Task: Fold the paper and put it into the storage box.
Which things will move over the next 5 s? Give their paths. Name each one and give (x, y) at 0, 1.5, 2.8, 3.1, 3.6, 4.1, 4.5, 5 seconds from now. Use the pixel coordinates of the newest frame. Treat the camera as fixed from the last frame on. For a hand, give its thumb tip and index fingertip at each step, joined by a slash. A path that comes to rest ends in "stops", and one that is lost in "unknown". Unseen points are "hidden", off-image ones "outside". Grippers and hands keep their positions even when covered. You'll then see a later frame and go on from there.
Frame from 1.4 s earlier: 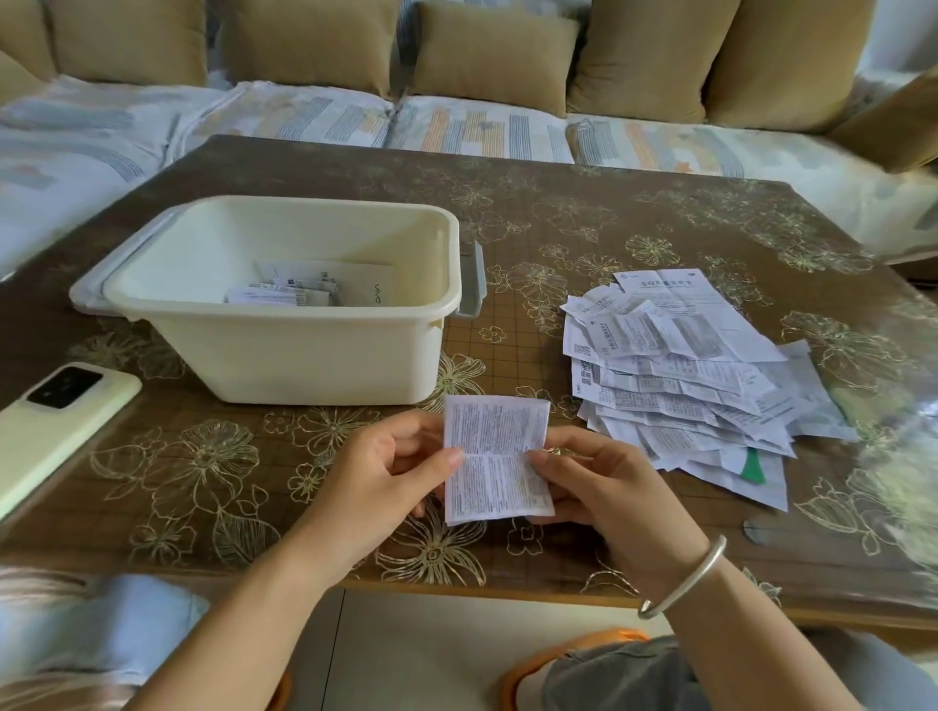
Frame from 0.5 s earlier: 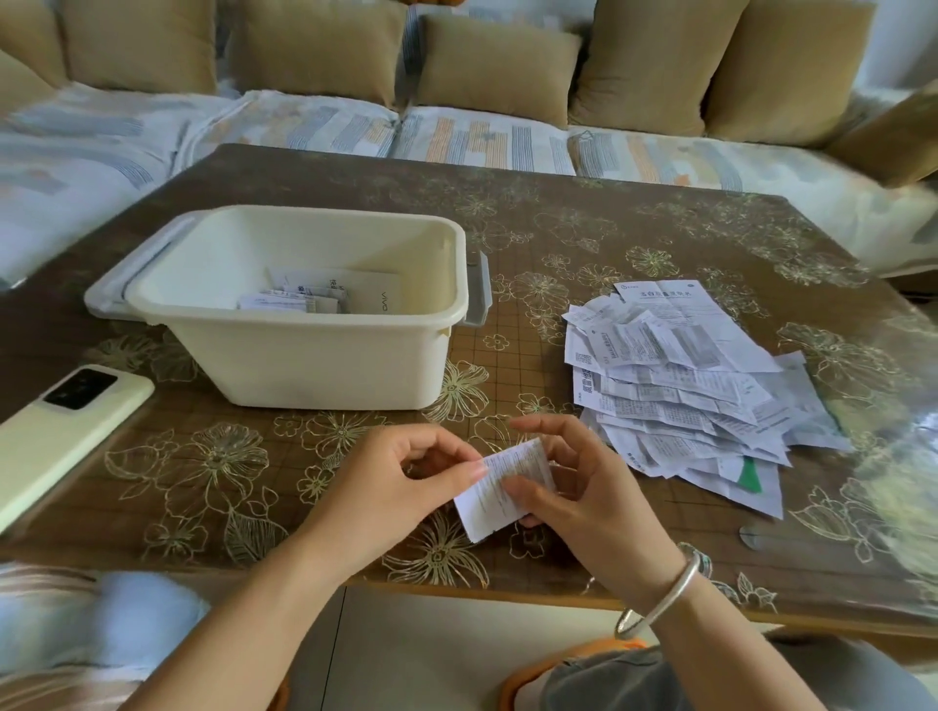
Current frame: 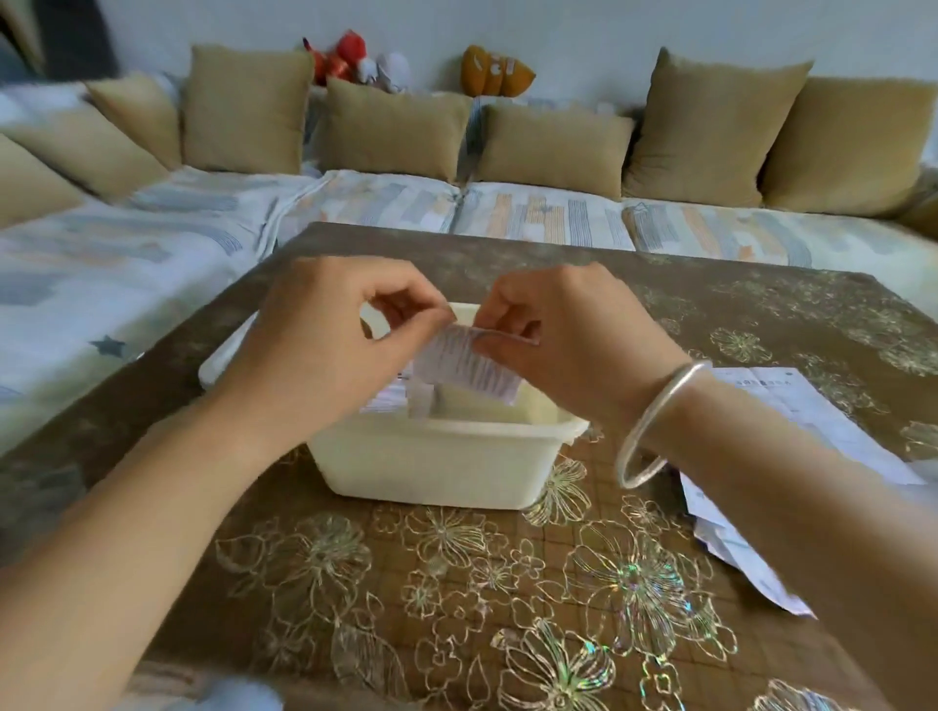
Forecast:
long paper leaflet with blank back: hidden hidden hidden (728, 469) (666, 545) (650, 601) (659, 592) (650, 589)
paper leaflet with printed heading: hidden hidden (710, 428) (663, 456) (677, 459) stops
left hand: (445, 312)/(455, 316) (338, 336)/(365, 367) (656, 567)/(683, 541) (651, 573)/(683, 544) (613, 596)/(626, 485) (582, 617)/(618, 596) (623, 611)/(626, 563) (629, 615)/(606, 517)
right hand: (472, 336)/(470, 331) (381, 354)/(394, 360) (723, 477)/(713, 439) (731, 483)/(714, 462) (683, 519)/(683, 494) (696, 542)/(696, 499) (718, 634)/(706, 586) (675, 607)/(701, 547)

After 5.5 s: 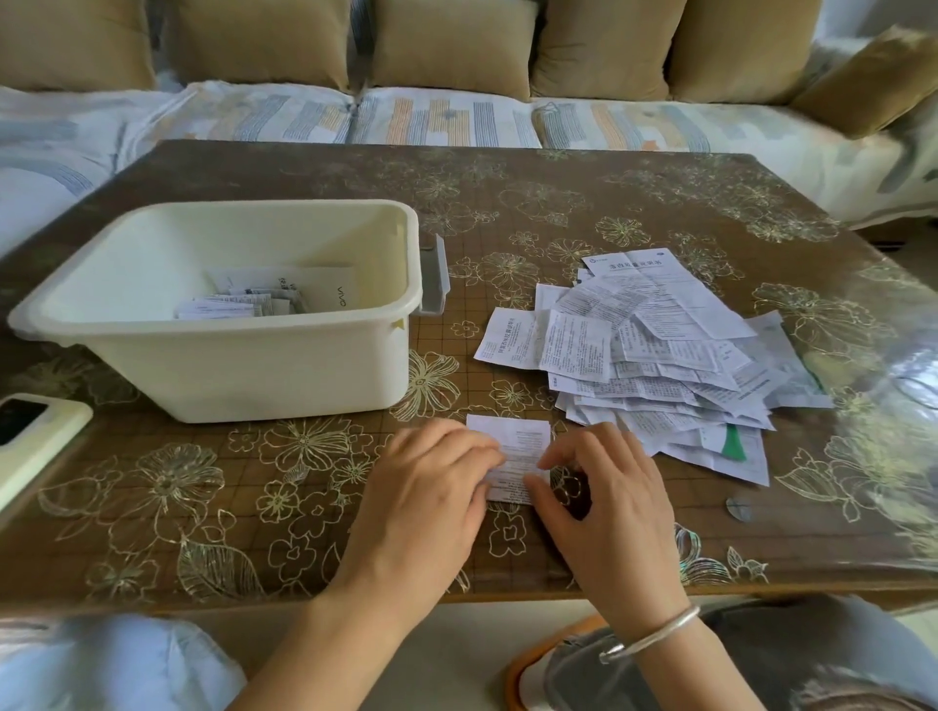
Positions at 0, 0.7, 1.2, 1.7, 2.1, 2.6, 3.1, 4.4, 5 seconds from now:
long paper leaflet with blank back: (507, 459) (514, 461) (514, 462) (510, 457) (360, 230) (294, 281) (283, 281) hidden hidden
paper leaflet with printed heading: (544, 343) (544, 343) (544, 343) (544, 343) (544, 343) (544, 343) (544, 343) (544, 343) (512, 378)
left hand: (483, 486)/(504, 464) (498, 460)/(507, 457) (491, 469)/(496, 453) (497, 449)/(482, 458) (196, 174)/(226, 202) (247, 281)/(268, 291) (236, 288)/(265, 292) (354, 206)/(401, 226) (502, 434)/(531, 412)
right hand: (530, 476)/(550, 462) (540, 455)/(538, 453) (519, 465)/(527, 437) (505, 473)/(522, 456) (367, 225)/(367, 209) (323, 244)/(317, 248) (308, 248)/(312, 253) (502, 180)/(479, 185) (535, 432)/(540, 390)

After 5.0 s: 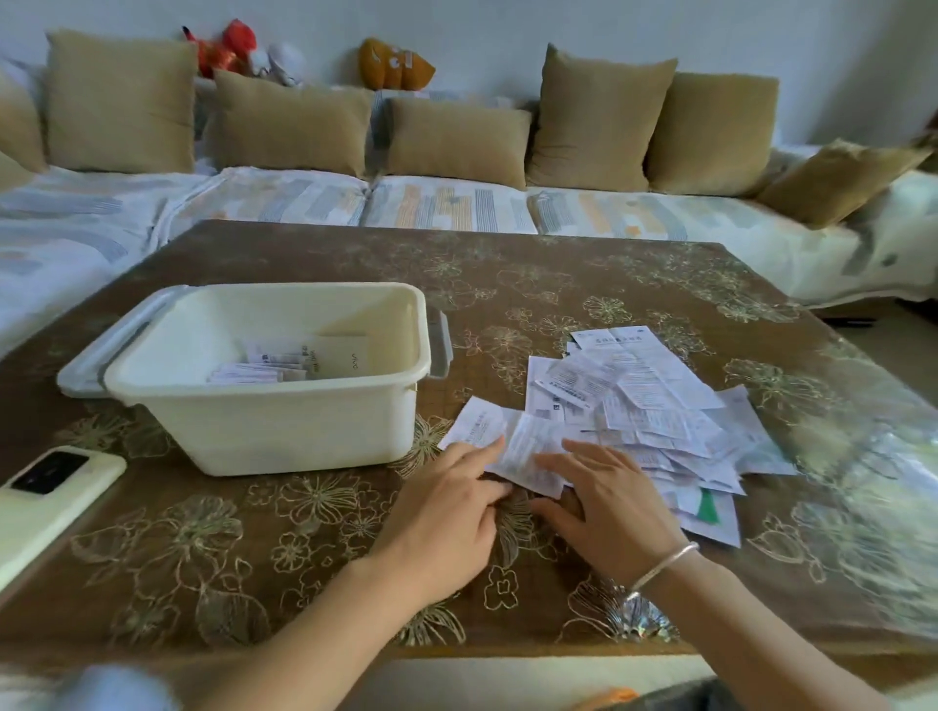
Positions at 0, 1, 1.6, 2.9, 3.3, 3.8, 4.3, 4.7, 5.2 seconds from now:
paper leaflet with printed heading: (507, 443) (503, 424) (490, 523) (478, 529) (457, 529) (460, 529) (418, 479) (345, 309) (308, 346)
left hand: (498, 494)/(525, 475) (479, 483)/(445, 427) (460, 526)/(440, 545) (489, 546)/(480, 501) (474, 563)/(462, 470) (447, 552)/(441, 550) (366, 457)/(379, 453) (235, 287)/(253, 277) (265, 355)/(281, 364)
right hand: (528, 493)/(533, 455) (531, 450)/(531, 463) (515, 522)/(541, 540) (485, 513)/(505, 516) (491, 573)/(463, 545) (489, 573)/(462, 550) (425, 468)/(425, 463) (323, 276)/(323, 277) (310, 308)/(313, 319)

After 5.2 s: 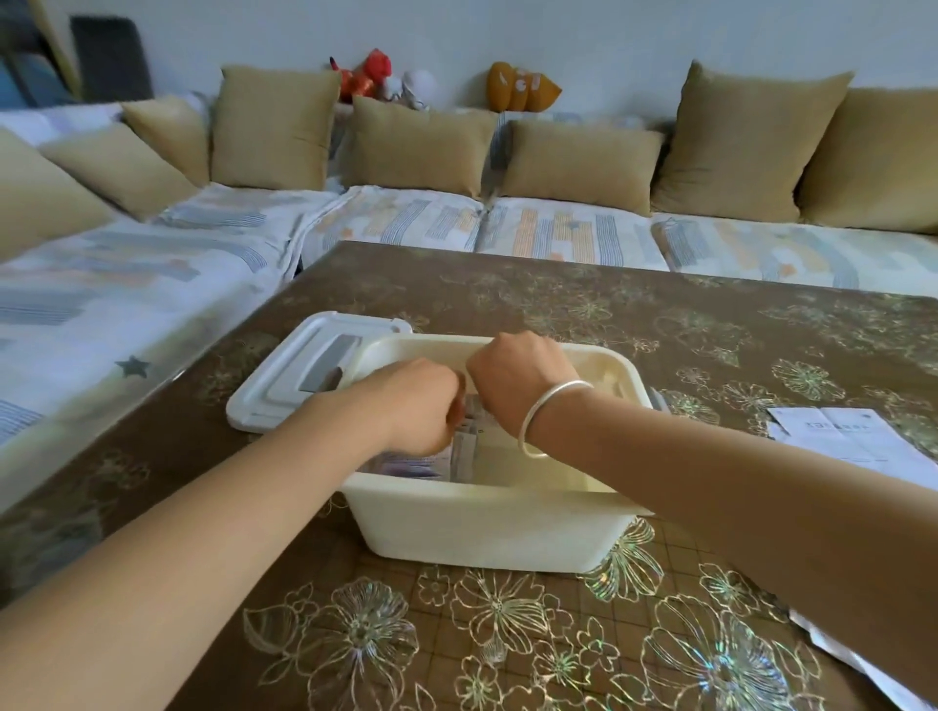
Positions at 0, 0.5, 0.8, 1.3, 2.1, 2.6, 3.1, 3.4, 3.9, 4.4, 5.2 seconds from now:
paper leaflet with printed heading: (469, 399) (429, 410) hidden hidden hidden hidden hidden hidden hidden hidden hidden
small paper leaflet with blank back: hidden hidden hidden (808, 478) (754, 635) outside (739, 699) (732, 694) (741, 697) outside outside
left hand: (442, 416)/(455, 426) (361, 330)/(406, 353) (415, 349)/(463, 372) (654, 433)/(706, 480) (678, 685)/(741, 606) outside (733, 694)/(695, 621) (731, 694)/(690, 624) (704, 673)/(709, 667) outside outside
right hand: (494, 367)/(491, 377) (434, 395)/(428, 399) (506, 337)/(488, 341) (819, 496)/(823, 465) (839, 625)/(819, 634) (828, 685)/(808, 655) outside/(829, 692) outside/(813, 690) (763, 706)/(761, 630) outside (803, 705)/outside

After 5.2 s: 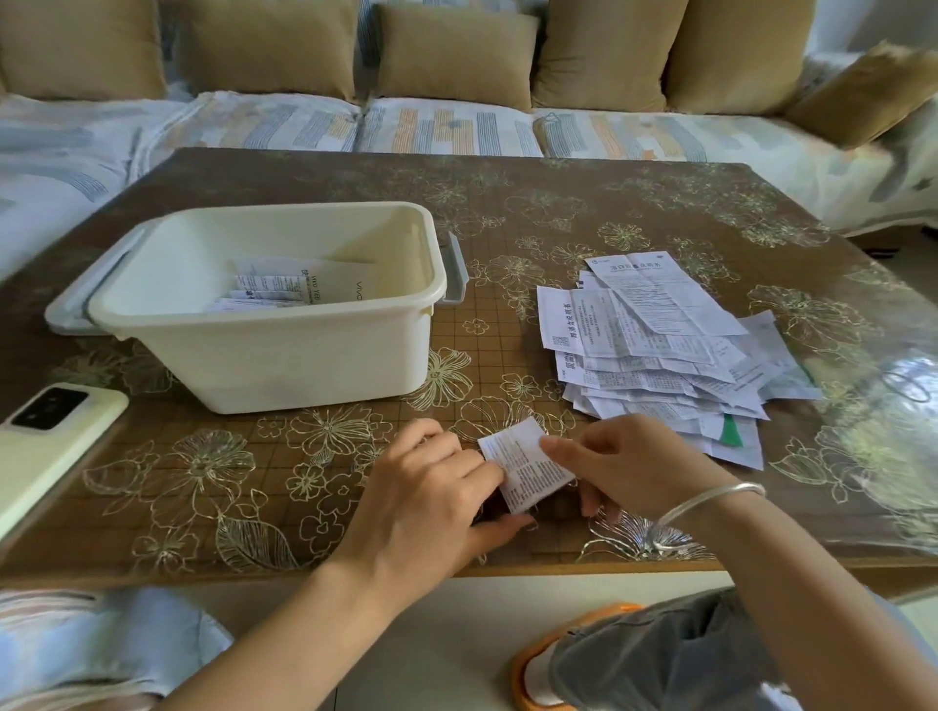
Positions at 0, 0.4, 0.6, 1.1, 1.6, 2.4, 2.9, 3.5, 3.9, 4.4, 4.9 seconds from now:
small paper leaflet with blank back: (526, 463) (526, 445) (515, 443) (515, 451) (515, 430) (300, 268) (283, 273) (272, 291) (261, 296) hidden hidden
left hand: (526, 504)/(493, 486) (506, 459)/(494, 464) (503, 464)/(496, 421) (520, 482)/(499, 456) (514, 440)/(500, 446) (286, 275)/(292, 282) (273, 283)/(222, 291) (250, 269)/(219, 292) (209, 225)/(225, 257) (333, 248)/(350, 273) (557, 352)/(565, 363)
right hand: (537, 434)/(558, 477) (538, 458)/(532, 422) (526, 452)/(523, 400) (531, 464)/(519, 438) (534, 450)/(531, 455) (336, 232)/(332, 241) (306, 231)/(302, 236) (287, 266)/(293, 279) (282, 271)/(263, 282) (446, 208)/(415, 208) (562, 370)/(572, 326)

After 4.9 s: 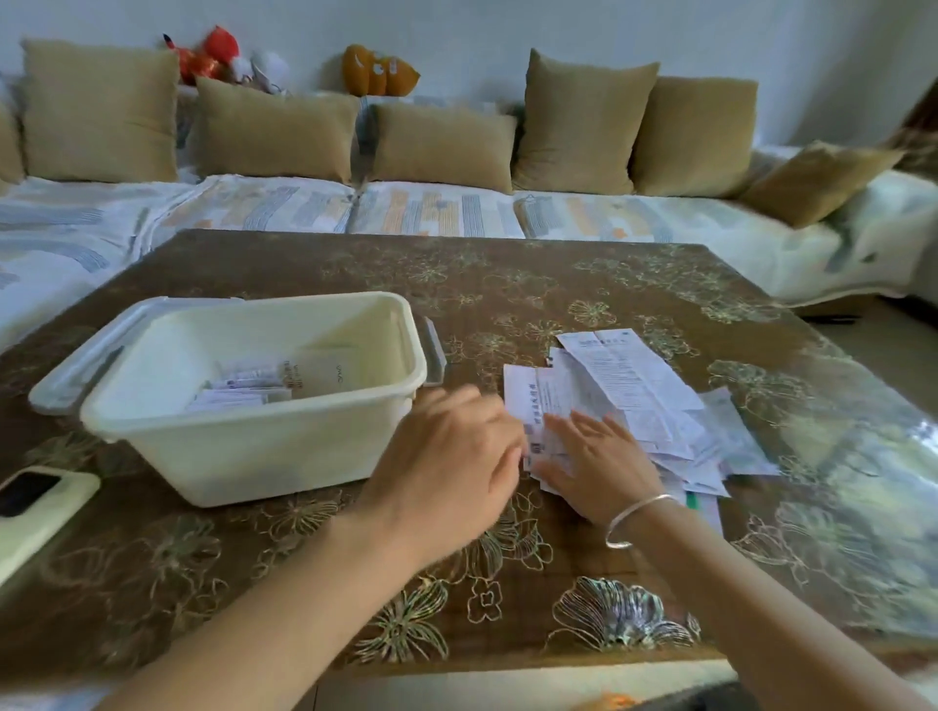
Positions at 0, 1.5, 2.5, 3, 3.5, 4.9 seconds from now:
large printed paper leaflet: (564, 406) (488, 547) (477, 549) (469, 548) (482, 558) (470, 551)
left hand: (517, 440)/(526, 448) (438, 584)/(456, 567) (447, 571)/(457, 564) (467, 599)/(452, 564) (435, 541)/(425, 563) (476, 567)/(466, 533)
right hand: (531, 449)/(541, 404) (591, 557)/(550, 536) (504, 582)/(525, 521) (499, 605)/(501, 574) (505, 562)/(508, 539) (463, 571)/(506, 516)

